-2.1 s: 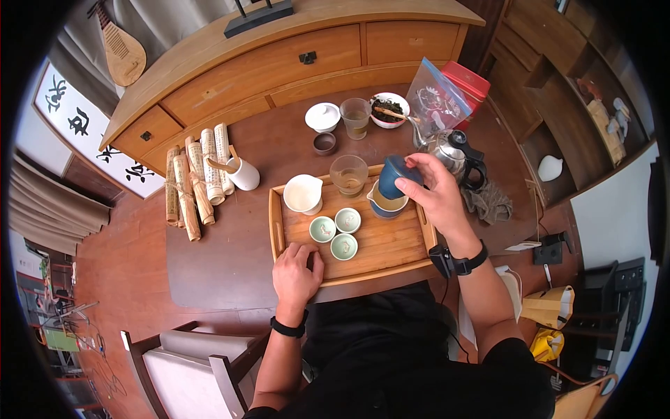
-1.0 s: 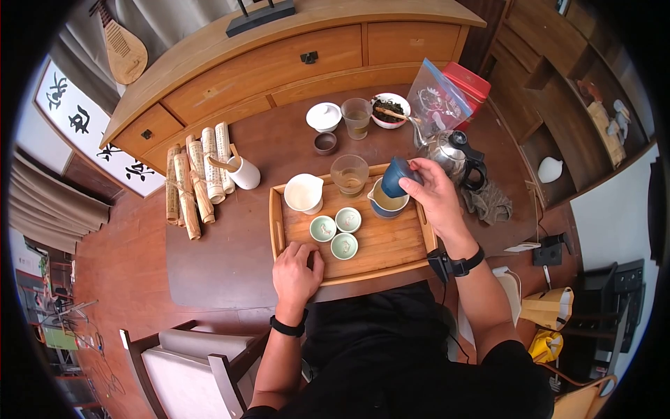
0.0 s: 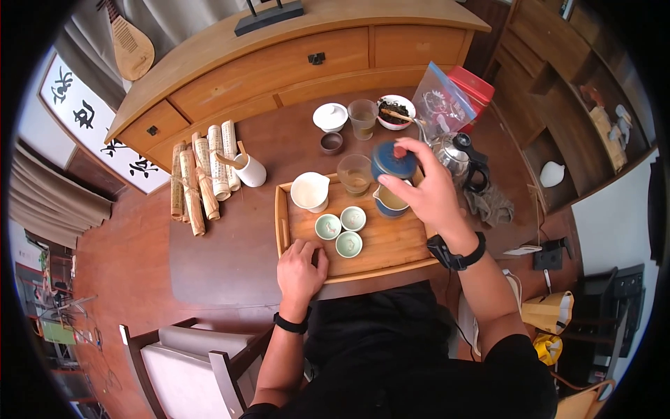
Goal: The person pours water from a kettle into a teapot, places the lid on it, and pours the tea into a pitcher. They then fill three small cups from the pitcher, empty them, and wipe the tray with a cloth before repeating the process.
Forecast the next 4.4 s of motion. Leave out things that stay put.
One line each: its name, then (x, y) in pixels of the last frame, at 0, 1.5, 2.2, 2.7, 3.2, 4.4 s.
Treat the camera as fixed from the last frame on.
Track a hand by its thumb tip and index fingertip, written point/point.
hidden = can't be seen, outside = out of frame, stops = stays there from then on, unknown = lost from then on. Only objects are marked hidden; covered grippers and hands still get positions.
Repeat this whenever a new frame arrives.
blue teapot with red-knobbed lid: (395, 162) (355, 171) stops
blue pitcher with cream interior: (392, 200) (394, 196) (384, 227) (374, 240) (373, 236) (353, 219)
right hand: (382, 180)/(397, 150) (388, 215)/(400, 177) (379, 247)/(387, 204) (372, 258)/(370, 218) (373, 255)/(370, 214) (353, 238)/(350, 193)

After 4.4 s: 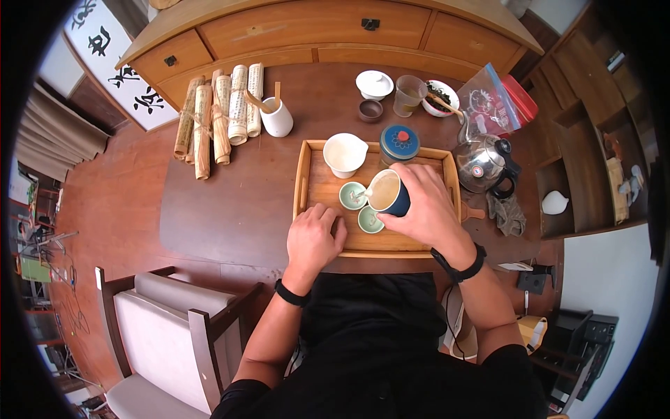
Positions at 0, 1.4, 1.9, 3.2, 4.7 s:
blue pitcher with cream interior: (388, 194) (429, 182) stops
small celadon teacup: (353, 196) (353, 196) (354, 196) (340, 151) (337, 150)
left hand: (339, 220)/(337, 216) (340, 219)/(335, 210) (355, 216)/(346, 183) (347, 170)/(336, 133) (344, 167)/(330, 134)
right hand: (385, 214)/(394, 166) (419, 198)/(441, 164) (423, 214)/(447, 185) (431, 213)/(450, 188) (431, 213)/(449, 189)

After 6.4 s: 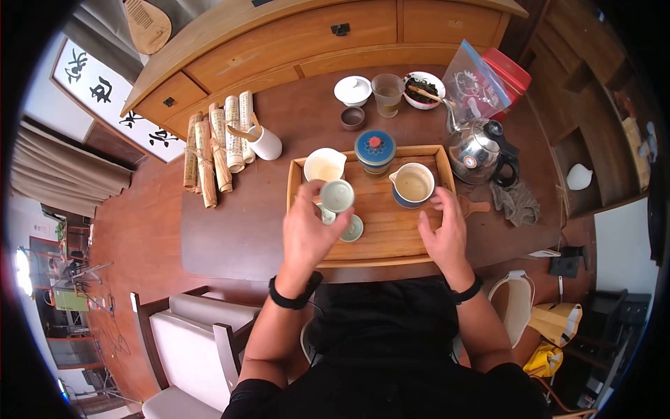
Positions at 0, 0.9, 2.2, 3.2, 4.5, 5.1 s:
blue pitcher with cream interior: (412, 185) (412, 185) (412, 185) (401, 195) (393, 199) (392, 222)
small celadon teacup: (327, 216) hidden (339, 208) (342, 212) stops
small celadon teacup: (337, 196) (363, 199) stops
left hand: (348, 210)/(323, 186) (369, 215)/(347, 188) (359, 221)/(360, 208) (319, 225)/(318, 222) stops

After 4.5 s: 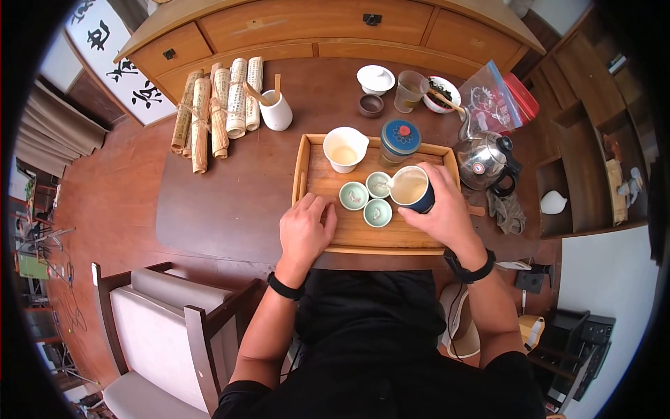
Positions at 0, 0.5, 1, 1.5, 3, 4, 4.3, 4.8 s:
blue pitcher with cream interior: (412, 189) (408, 212) (408, 213) (412, 204) (385, 195) (426, 183) stops
small celadon teacup: (354, 196) (354, 196) (354, 196) (354, 196) (354, 196) (354, 196) (355, 197) (344, 157)
right hand: (405, 211)/(418, 166) (404, 232)/(414, 187) (407, 235)/(413, 188) (405, 227)/(418, 179) (385, 215)/(391, 170) (420, 215)/(445, 184) (424, 217)/(448, 188) (426, 216)/(449, 188)

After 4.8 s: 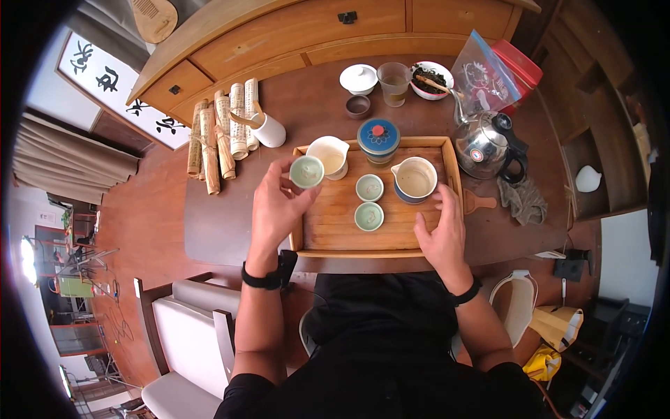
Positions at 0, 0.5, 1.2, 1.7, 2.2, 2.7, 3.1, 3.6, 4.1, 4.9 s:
small celadon teacup: (307, 172) (313, 159) (339, 213) (339, 213) (339, 213) (339, 213) (339, 213) (339, 213) (339, 213) hidden
small celadon teacup: (370, 188) (370, 188) (370, 188) (370, 188) (370, 188) (370, 188) (370, 188) (357, 193) (310, 161) (362, 189)
small celadon teacup: (368, 216) (368, 216) (368, 216) (340, 203) (314, 156) (364, 220) stops
left hand: (316, 188)/(298, 163) (321, 172)/(311, 138) (369, 232)/(350, 205) (349, 223)/(328, 196) (323, 172)/(308, 141) (368, 236)/(352, 208) (380, 204)/(358, 182) (365, 208)/(345, 183) (318, 173)/(308, 144) (368, 203)/(350, 183)

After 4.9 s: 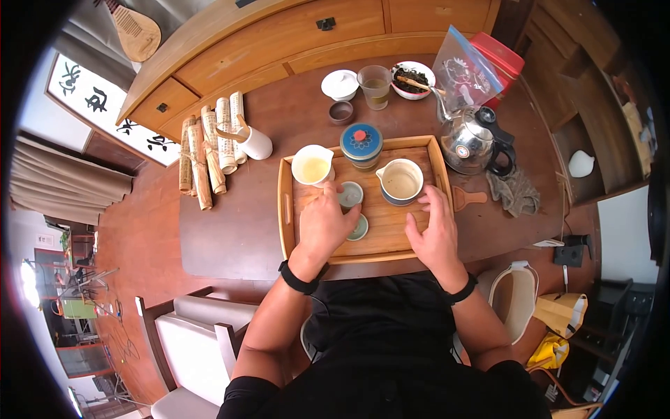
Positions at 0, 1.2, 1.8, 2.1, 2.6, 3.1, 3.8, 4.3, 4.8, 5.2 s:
blue pitcher with cream interior: (401, 182) (401, 182) (388, 184) (395, 181) (394, 189) (381, 195) (377, 195) (376, 195) (358, 212) (355, 214)
left hand: (356, 209)/(337, 189) (324, 220)/(319, 210) (317, 228)/(315, 225) stops
right hand: (410, 217)/(426, 184) (406, 217)/(426, 180) (388, 208)/(404, 164) (389, 204)/(406, 162) (386, 210)/(400, 167) (377, 218)/(387, 169) (376, 219)/(381, 173) (374, 219)/(382, 167) (360, 234)/(359, 183) (358, 236)/(354, 187)

